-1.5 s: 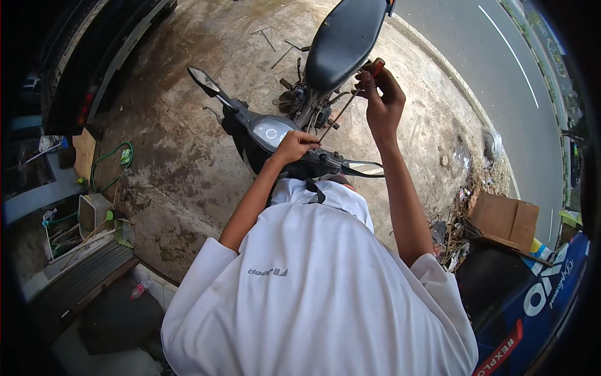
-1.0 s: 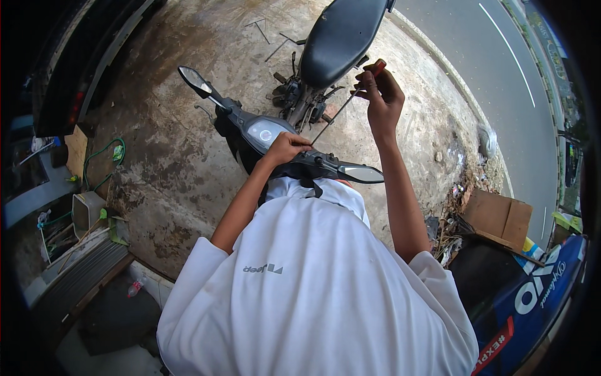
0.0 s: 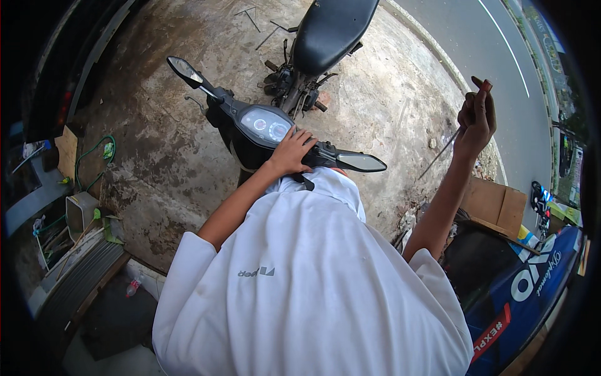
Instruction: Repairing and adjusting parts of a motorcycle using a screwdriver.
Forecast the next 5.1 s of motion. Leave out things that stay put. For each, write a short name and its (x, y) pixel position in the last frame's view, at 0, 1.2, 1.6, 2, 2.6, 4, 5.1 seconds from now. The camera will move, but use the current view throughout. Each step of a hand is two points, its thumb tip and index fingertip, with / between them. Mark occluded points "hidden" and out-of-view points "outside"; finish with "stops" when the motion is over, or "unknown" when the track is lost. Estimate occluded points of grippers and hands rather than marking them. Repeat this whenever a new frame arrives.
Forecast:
long screwdriver with red handle: (454, 134) (340, 172) (337, 174) (336, 177) (337, 177) hidden hidden
left hand: (310, 169)/(317, 138) (310, 175)/(309, 149) (295, 180)/(297, 140) (300, 174)/(296, 141) (307, 174)/(299, 140) (285, 153)/(281, 134) (197, 81)/(208, 82)
right hand: (480, 94)/(470, 82) (322, 178)/(335, 169) (320, 178)/(337, 173) (319, 172)/(335, 175) (319, 181)/(339, 175) (327, 170)/(343, 176) (337, 163)/(342, 161)

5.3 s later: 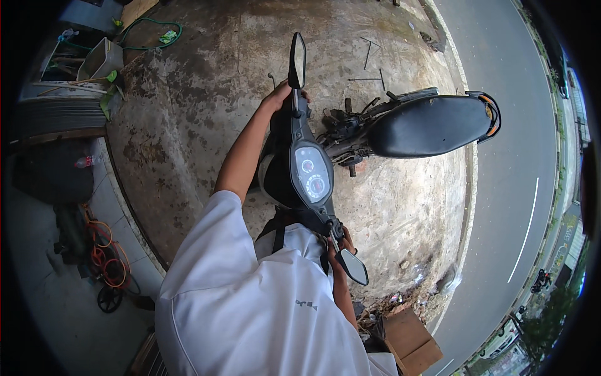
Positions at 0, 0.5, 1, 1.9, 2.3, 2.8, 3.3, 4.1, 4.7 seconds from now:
long screwdriver with red handle: hidden hidden hidden (346, 227) (396, 237) (383, 218) (369, 198) (388, 158) (386, 173)
left hand: (300, 74)/(306, 83) (297, 75)/(302, 86) (286, 85)/(286, 80) (321, 224)/(333, 211) (324, 226)/(335, 206) (331, 214)/(308, 204) (353, 199)/(307, 196) (328, 201)/(303, 214) (327, 197)/(303, 214)
right hand: (333, 239)/(338, 243) (330, 236)/(337, 239) (328, 235)/(335, 239) (343, 228)/(347, 228) (405, 236)/(401, 237) (355, 222)/(349, 216) (373, 207)/(372, 211) (424, 148)/(418, 144) (416, 161)/(412, 159)

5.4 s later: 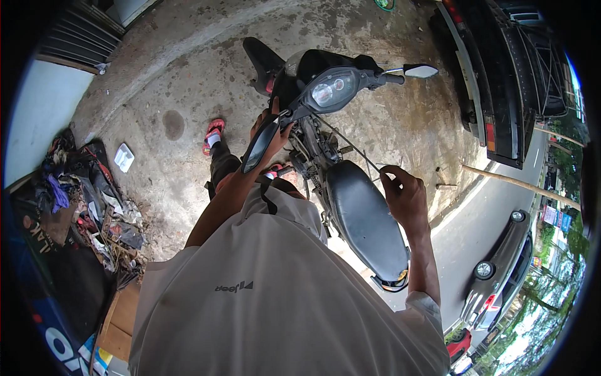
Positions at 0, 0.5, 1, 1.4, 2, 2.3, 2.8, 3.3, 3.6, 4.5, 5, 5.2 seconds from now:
long screwdriver with red handle: (361, 153) (367, 152) (365, 155) (374, 145) (358, 152) (362, 147) (359, 150) (353, 145) (361, 138) (361, 139) (362, 141) (354, 146)
right hand: (385, 177)/(384, 173) (394, 173)/(392, 174) (382, 168)/(381, 167) (395, 161)/(395, 160) (384, 176)/(389, 167) (392, 175)/(394, 163) (389, 177)/(391, 173) (383, 170)/(380, 171) (402, 172)/(396, 162) (408, 175)/(401, 163) (402, 169)/(401, 163) (387, 179)/(389, 183)

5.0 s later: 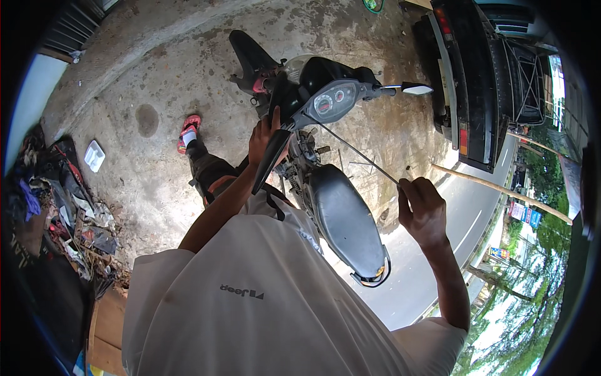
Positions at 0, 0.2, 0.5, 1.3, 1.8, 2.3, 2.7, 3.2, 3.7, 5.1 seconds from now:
left hand: (291, 132)/(278, 108) (291, 132)/(278, 107) (291, 133)/(278, 107) (291, 134)/(279, 108) (290, 136)/(280, 109) (291, 136)/(280, 111) (290, 136)/(280, 110) (290, 137)/(280, 110) (291, 139)/(280, 114) (276, 134)/(281, 114)
right hand: (403, 190)/(403, 185) (389, 198)/(389, 202) (408, 186)/(411, 185) (391, 195)/(395, 186) (393, 197)/(401, 179) (399, 200)/(406, 178) (401, 192)/(401, 188) (401, 193)/(397, 188) (398, 191)/(394, 183) (410, 185)/(413, 181)

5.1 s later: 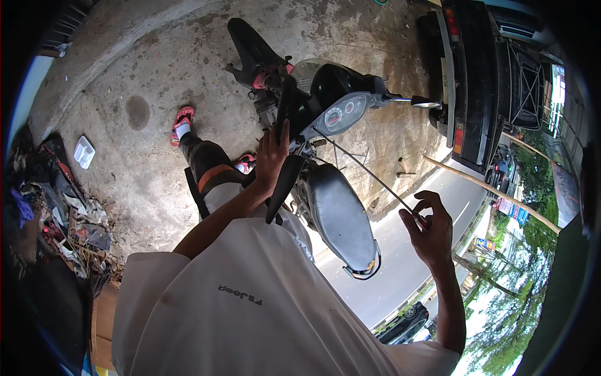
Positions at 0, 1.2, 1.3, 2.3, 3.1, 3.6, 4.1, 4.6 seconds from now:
long screwdriver with red handle: (379, 181) (372, 178) (373, 179) (378, 182) (381, 179) (384, 179) (382, 175) (418, 162)
left hand: (278, 139)/(285, 120) (294, 143)/(283, 119) (294, 143)/(283, 119) (281, 140)/(286, 120) (280, 138)/(286, 119) (281, 139)/(286, 119) (292, 141)/(282, 118) (290, 141)/(279, 116)
right hand: (412, 209)/(416, 205) (408, 218)/(406, 213) (407, 218)/(406, 213) (410, 218)/(416, 210) (420, 212)/(419, 205) (419, 215)/(423, 211) (424, 199)/(424, 191) (442, 187)/(444, 188)

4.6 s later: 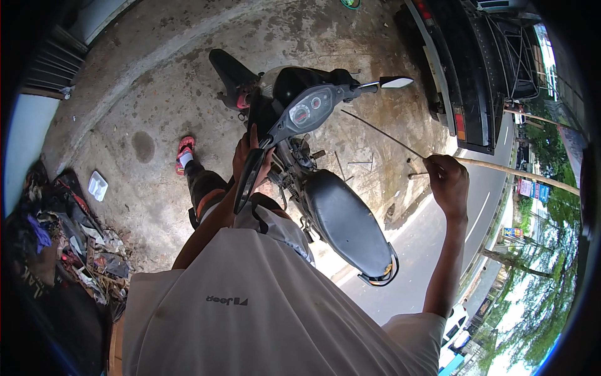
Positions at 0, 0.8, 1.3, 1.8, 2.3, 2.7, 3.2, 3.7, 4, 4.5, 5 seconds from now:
long screwdriver with red handle: (396, 141) (400, 122) (395, 117) (395, 116) (398, 110) (397, 102) (396, 101) (395, 97) (397, 104) (388, 99) (392, 98)
left hand: (271, 148)/(254, 125) (266, 147)/(248, 124) (268, 147)/(249, 122) (266, 147)/(249, 124) (266, 148)/(249, 125) (269, 147)/(251, 124) (271, 149)/(250, 125) (269, 151)/(251, 128) (269, 151)/(250, 128) (257, 173)/(233, 146) (259, 167)/(238, 146)
right hand: (429, 161)/(432, 162) (425, 133)/(426, 134) (425, 132)/(426, 133) (427, 132)/(428, 131) (430, 114)/(432, 117) (426, 112)/(431, 110) (434, 119)/(429, 108) (428, 101)/(432, 106) (430, 121)/(426, 108) (440, 123)/(426, 107) (433, 108)/(433, 106)

